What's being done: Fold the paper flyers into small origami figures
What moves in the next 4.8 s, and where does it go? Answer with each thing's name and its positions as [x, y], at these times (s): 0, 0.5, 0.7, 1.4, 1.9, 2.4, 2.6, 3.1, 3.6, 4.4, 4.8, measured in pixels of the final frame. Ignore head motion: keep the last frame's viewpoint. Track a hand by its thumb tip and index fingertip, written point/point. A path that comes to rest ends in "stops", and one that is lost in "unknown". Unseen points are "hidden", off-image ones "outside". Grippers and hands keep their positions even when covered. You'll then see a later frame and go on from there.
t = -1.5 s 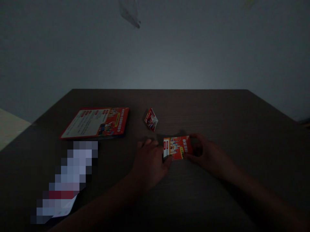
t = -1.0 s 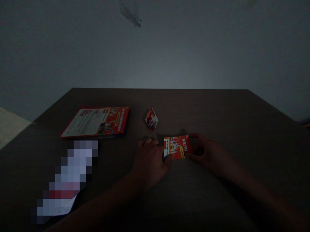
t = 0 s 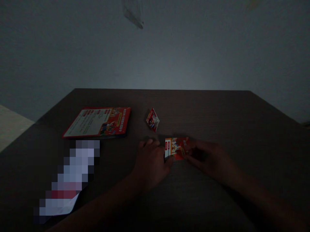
red and white flyer sheet: [177, 148] [176, 148] [176, 148] [175, 149] [174, 149] [180, 146] [182, 148] [181, 148] [180, 147] [181, 144] [182, 144]
left hand: [173, 157]/[164, 158] [169, 157]/[162, 161] [166, 159]/[162, 161] [164, 159]/[159, 159] [165, 156]/[161, 145] [173, 159]/[176, 159] [168, 169]/[176, 162] [166, 165]/[175, 153] [166, 164]/[171, 156] [165, 160]/[170, 155] [172, 166]/[178, 158]
right hand: [188, 156]/[186, 153] [183, 158]/[183, 158] [182, 158]/[182, 158] [183, 158]/[183, 158] [182, 158]/[182, 158] [190, 154]/[186, 145] [191, 155]/[188, 154] [188, 161]/[182, 155] [185, 165]/[178, 162] [186, 154]/[184, 158] [185, 149]/[184, 155]

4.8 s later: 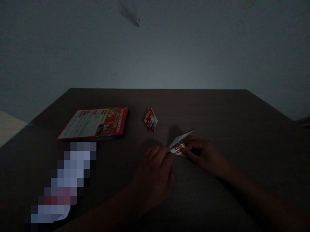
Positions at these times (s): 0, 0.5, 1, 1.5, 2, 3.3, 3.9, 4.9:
left hand: [170, 167]/[177, 158] [180, 175]/[181, 157] [181, 173]/[180, 155] [180, 171]/[176, 152] [180, 170]/[176, 151] [176, 166]/[173, 150] [176, 166]/[172, 151] [178, 167]/[176, 152]
right hand: [183, 149]/[182, 155] [183, 147]/[183, 153] [183, 146]/[186, 153] [183, 145]/[185, 152] [183, 142]/[186, 150] stops

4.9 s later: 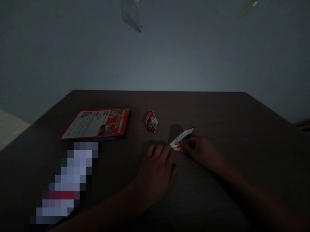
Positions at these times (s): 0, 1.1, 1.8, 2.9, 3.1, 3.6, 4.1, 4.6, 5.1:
right hand: [182, 143]/[186, 152] [179, 146]/[187, 151] [180, 147]/[186, 150] [184, 150]/[191, 153] [185, 151]/[192, 153] [187, 152]/[192, 153] [191, 154]/[194, 154] [195, 156]/[197, 153] [190, 142]/[191, 135]

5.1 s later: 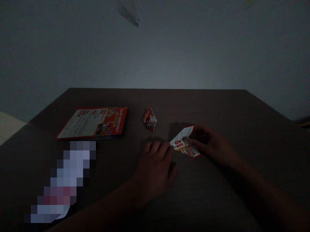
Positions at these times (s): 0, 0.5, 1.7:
red and white flyer sheet: [184, 143] [185, 149] [184, 160]
right hand: [190, 140]/[190, 133] [193, 140]/[194, 140] [190, 146]/[187, 140]

